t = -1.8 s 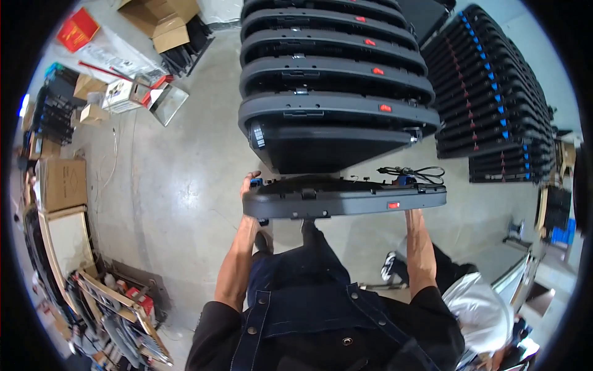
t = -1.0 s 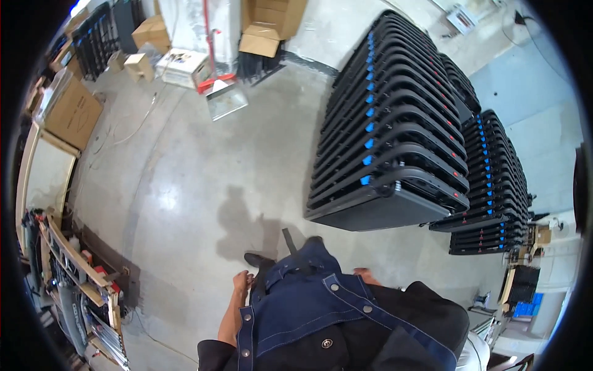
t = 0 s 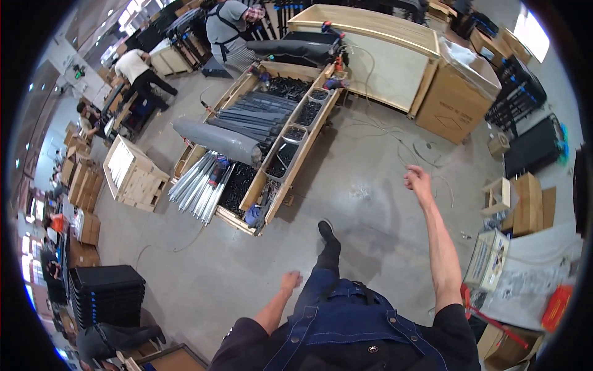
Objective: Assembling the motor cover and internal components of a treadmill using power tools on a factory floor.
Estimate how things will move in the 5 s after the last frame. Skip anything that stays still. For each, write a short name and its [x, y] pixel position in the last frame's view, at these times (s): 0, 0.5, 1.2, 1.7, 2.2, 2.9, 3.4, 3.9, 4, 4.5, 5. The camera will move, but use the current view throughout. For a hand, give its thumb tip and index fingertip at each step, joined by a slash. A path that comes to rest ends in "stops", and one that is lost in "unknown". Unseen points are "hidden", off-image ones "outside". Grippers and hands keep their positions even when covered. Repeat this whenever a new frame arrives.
black metal support bar: hidden hidden hidden [278, 93] [296, 82] [308, 92] [309, 95] [315, 117] [319, 113] [321, 81] [299, 65]
black treadmill base frame: hidden hidden hidden hidden hidden hidden hidden hidden [244, 10] [244, 10] [258, 70]
left hand: [298, 271]/[301, 274] [283, 135]/[283, 139] [270, 129]/[267, 133] [301, 96]/[301, 99] [258, 98]/[263, 98] [257, 109]/[262, 109] [238, 134]/[241, 134] [256, 147]/[263, 145] [261, 142]/[267, 141] [277, 90]/[277, 97] [232, 141]/[243, 144]
right hand: [409, 178]/[406, 172] [403, 218]/[401, 221] [362, 97]/[362, 100] [292, 96]/[291, 101] [334, 69]/[334, 82] [352, 78]/[351, 85] [331, 56]/[337, 74] [354, 89]/[347, 95] [358, 87]/[352, 94] [359, 78]/[361, 83] [338, 66]/[339, 70]

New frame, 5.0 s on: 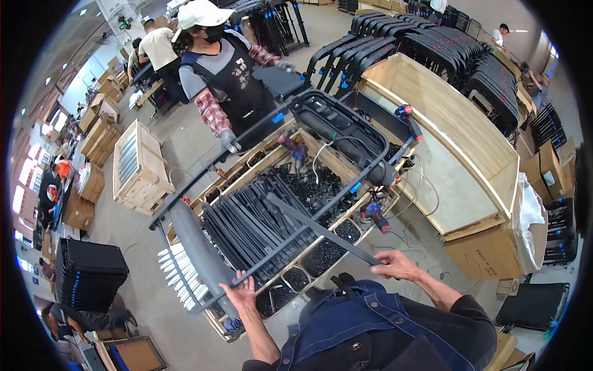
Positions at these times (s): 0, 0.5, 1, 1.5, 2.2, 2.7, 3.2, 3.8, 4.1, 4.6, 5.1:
black metal support bar: [324, 232] [276, 181] [284, 180] [331, 200] [338, 201] [346, 209] [342, 206] [354, 208] [354, 196] [255, 217] [255, 221]
black treadmill base frame: [273, 190] [262, 196] [266, 197] [285, 185] [285, 185] [285, 185] [284, 194] [347, 122] stops
treadmill deck with black belt: hidden [271, 83] [271, 83] [271, 83] [271, 83] [271, 83] [271, 83] [271, 83] [271, 83] [239, 176] [245, 192]
left hand: [218, 283]/[234, 276] [236, 275]/[246, 274] [236, 274]/[250, 273] [270, 262]/[279, 260] [335, 325]/[329, 308] [251, 264]/[258, 266] [249, 264]/[261, 263] [261, 263]/[269, 264] [257, 241]/[239, 231] [261, 240]/[261, 239] [264, 247]/[268, 252]
right hand: [372, 270]/[371, 268] [312, 210]/[317, 203] [319, 217]/[324, 210] [352, 236]/[350, 241] [358, 239]/[356, 244] [360, 247]/[358, 254] [364, 247]/[359, 251] [376, 250]/[371, 255] [393, 259]/[386, 260] [279, 231]/[275, 217] [262, 225]/[259, 211]

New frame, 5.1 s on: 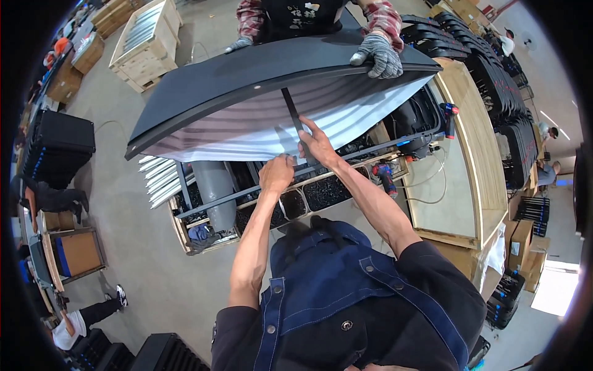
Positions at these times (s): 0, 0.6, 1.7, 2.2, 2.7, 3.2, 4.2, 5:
black metal support bar: [298, 125] [305, 136] hidden hidden hidden hidden hidden hidden
treadmill deck with black belt: [283, 93] [294, 88] [289, 110] [296, 112] [327, 106] [306, 106] [295, 113] [295, 113]
black pneumatic screwdriver: hidden hidden hidden hidden hidden [444, 147] [485, 166] [395, 170]
left hand: [290, 157]/[288, 164] [205, 130]/[210, 121] [224, 192]/[229, 198] [211, 211]/[221, 197] [206, 200]/[220, 191] [202, 185]/[216, 183] [271, 221]/[266, 221] [304, 203]/[301, 199]
right hand: [300, 132]/[300, 118] [340, 124]/[337, 111] [416, 127]/[413, 135] [414, 128]/[410, 132] [413, 129]/[407, 134] [435, 154]/[435, 155] [488, 160]/[483, 158] [405, 155]/[396, 138]

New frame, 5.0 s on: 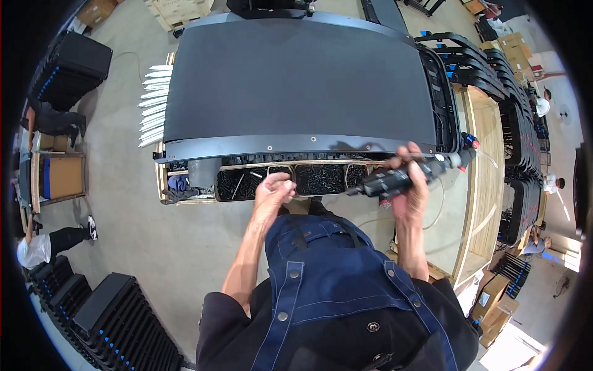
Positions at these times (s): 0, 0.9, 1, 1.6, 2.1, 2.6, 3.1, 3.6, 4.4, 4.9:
treadmill deck with black belt: [301, 88] [301, 88] [301, 88] [290, 83] [288, 93] stops
black pneumatic screwdriver: [398, 178] [403, 160] [403, 148] [330, 103] [341, 124] stops
small silver socket wrench: [238, 185] [238, 185] [238, 185] [238, 185] [247, 183] [257, 181] [279, 240] [333, 225] [344, 192] [305, 213]
left hand: [290, 183]/[289, 177] [331, 173]/[331, 169] [321, 153]/[330, 150] [253, 136]/[260, 135] [258, 176]/[251, 174] [247, 188]/[244, 175] [274, 209]/[281, 212] [324, 193]/[320, 191] [334, 194]/[338, 184] [321, 178]/[318, 182]
right hand: [415, 165]/[410, 144] [400, 147]/[402, 132] [386, 142]/[397, 118] [309, 131]/[301, 110] [332, 163]/[333, 152] [288, 187]/[285, 185] [286, 182]/[286, 181] [341, 181]/[331, 181] [354, 180]/[345, 180] [330, 178]/[325, 177]

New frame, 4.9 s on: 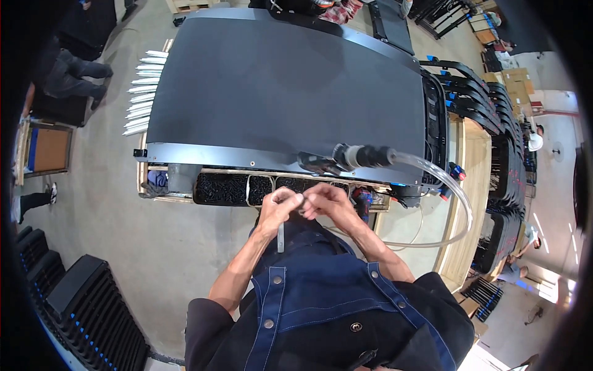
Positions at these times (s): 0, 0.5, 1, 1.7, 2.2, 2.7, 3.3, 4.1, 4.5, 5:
black pneumatic screwdriver: [341, 159] [330, 150] [331, 150] [308, 150] [342, 152] [413, 209] [425, 210] [423, 199] stops
small silver socket wrench: [281, 232] [285, 195] [287, 193] [282, 196] [247, 186] [230, 190] stops
orange pneumatic screwdriver: hidden hidden hidden hidden hidden hidden [396, 197] [394, 201] [404, 200] [411, 236]
left hand: [301, 198]/[297, 202] [299, 155]/[303, 156] [298, 161]/[297, 158] [277, 163]/[283, 161] [240, 190]/[238, 186] [292, 176]/[297, 167] [267, 159]/[275, 171] [258, 156]/[262, 163] [283, 198]/[276, 192] [288, 199]/[287, 194]
right hand: [310, 201]/[306, 198] [294, 165]/[297, 136] [307, 164]/[319, 139] [286, 167]/[298, 118] [314, 148]/[332, 126] [426, 199]/[420, 190] [418, 209]/[424, 207] [384, 205]/[392, 203] [392, 198]/[395, 196] [413, 235]/[411, 235]

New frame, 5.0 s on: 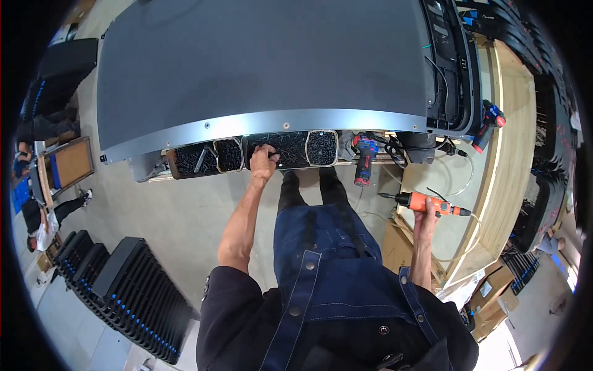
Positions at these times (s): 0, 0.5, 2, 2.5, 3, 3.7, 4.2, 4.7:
orange pneumatic screwdriver: [426, 203] [425, 224] [435, 227] [480, 204] [514, 162] [494, 128] stops
left hand: [273, 156]/[271, 151] [263, 154]/[270, 147] [323, 182]/[333, 184] [392, 163]/[386, 167] [408, 120]/[416, 130] [405, 123]/[412, 134] [382, 163]/[388, 158] [358, 155]/[365, 154]
right hand: [430, 201]/[429, 199] [433, 218]/[431, 212] [438, 210]/[447, 187] [476, 192]/[478, 177] [480, 137]/[495, 119] [447, 115]/[460, 93] [441, 124]/[456, 99] [443, 129]/[454, 97]

